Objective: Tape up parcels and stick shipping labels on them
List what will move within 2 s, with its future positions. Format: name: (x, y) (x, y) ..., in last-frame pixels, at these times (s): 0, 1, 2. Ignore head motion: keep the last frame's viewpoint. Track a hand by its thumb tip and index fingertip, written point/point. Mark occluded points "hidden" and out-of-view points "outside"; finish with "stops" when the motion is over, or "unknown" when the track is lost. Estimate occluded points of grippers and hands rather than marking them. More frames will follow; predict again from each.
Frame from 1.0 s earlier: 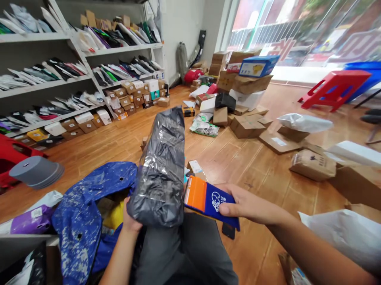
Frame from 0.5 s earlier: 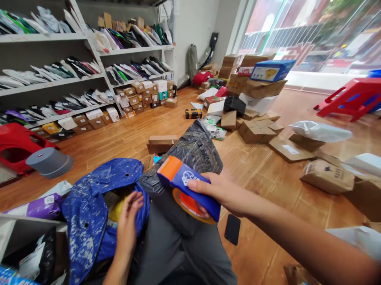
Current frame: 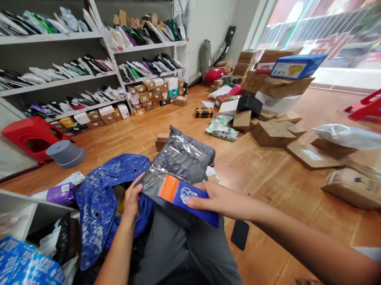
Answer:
dark gray plastic parcel: (179, 170) (197, 171) (178, 178)
blue and orange tape dispenser: (188, 199) (193, 210) (254, 244)
left hand: (141, 185)/(143, 179) (178, 220)/(187, 228) (141, 198)/(143, 194)
right hand: (185, 205)/(194, 209) (191, 217)/(195, 219) (248, 249)/(255, 252)

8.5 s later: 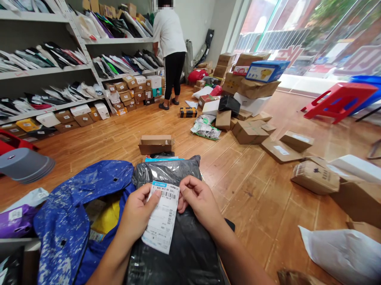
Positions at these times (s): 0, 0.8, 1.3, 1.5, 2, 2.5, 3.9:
white shipping label: (161, 216) (160, 217) (160, 217) (163, 214) (161, 242) (173, 227) (171, 197)
left hand: (164, 190)/(165, 194) (165, 190)/(164, 196) (166, 191)/(165, 196) (169, 201)/(167, 178) (169, 210)/(173, 207) (160, 187)/(159, 190) (176, 200)/(173, 172)
right hand: (176, 183)/(180, 191) (174, 189)/(180, 195) (178, 193)/(180, 198) (177, 193)/(181, 199) (169, 203)/(175, 210) (183, 270)/(181, 265) outside

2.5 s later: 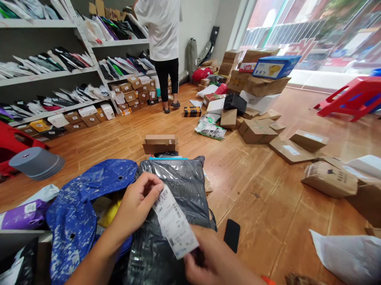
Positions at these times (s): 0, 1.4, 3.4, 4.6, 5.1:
dark gray plastic parcel: (171, 220) (176, 225) (174, 179) (173, 174) (173, 174)
white shipping label: (174, 222) (172, 194) (169, 168) stops
white label backing paper: hidden hidden (189, 148) hidden (149, 146)
flat brown cardboard box with white label: hidden hidden hidden (101, 202) (101, 224)
left hand: (163, 185)/(162, 187) (178, 198)/(176, 170) (160, 178)/(162, 177) unknown
right hand: (184, 265)/(182, 260) outside (189, 138)/(190, 141) (148, 146)/(150, 150) (155, 176)/(157, 177)

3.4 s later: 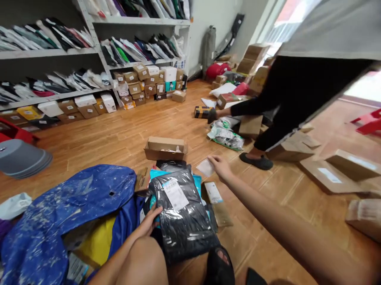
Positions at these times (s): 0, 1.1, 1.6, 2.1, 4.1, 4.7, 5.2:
dark gray plastic parcel: (182, 214) (179, 202) stops
white label backing paper: (206, 166) hidden (151, 161) (151, 161) hidden hidden hidden
flat brown cardboard box with white label: hidden (68, 247) (76, 268) (80, 282) (155, 284) outside outside
black smartphone: (256, 278) (256, 278) (256, 278) (256, 278) (256, 278) (255, 273) (255, 269)
right hand: (207, 152)/(207, 157) (149, 157)/(151, 163) (156, 215)/(158, 213) (161, 253)/(158, 244) outside unknown

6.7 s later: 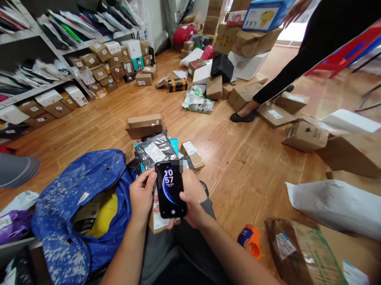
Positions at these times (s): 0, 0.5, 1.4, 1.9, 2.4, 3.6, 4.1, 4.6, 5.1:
flat brown cardboard box with white label: (157, 214) (157, 214) (157, 214) (157, 214) (157, 214) (157, 214) (164, 200) stops
black smartphone: (171, 189) (170, 192) (168, 195) (168, 194) (169, 195) (170, 194) (196, 186) (192, 188) (190, 188)
right hand: (178, 192)/(159, 188) (181, 189)/(159, 188) (176, 220)/(159, 197) (178, 217)/(159, 197) (177, 217)/(159, 193) (174, 211)/(159, 198) (201, 194)/(182, 184) (197, 195)/(183, 178) (194, 196)/(183, 178)

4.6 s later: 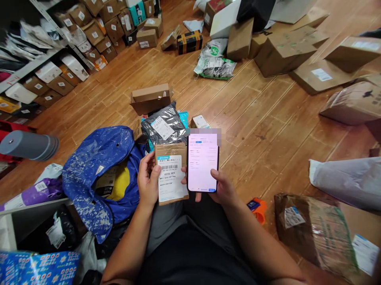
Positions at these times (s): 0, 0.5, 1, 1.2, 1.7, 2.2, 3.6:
right hand: (209, 170)/(193, 153) (205, 172)/(192, 153) (201, 169)/(186, 160) (200, 167)/(185, 158) (208, 165)/(186, 155) (201, 165)/(185, 158) (209, 162)/(186, 154)

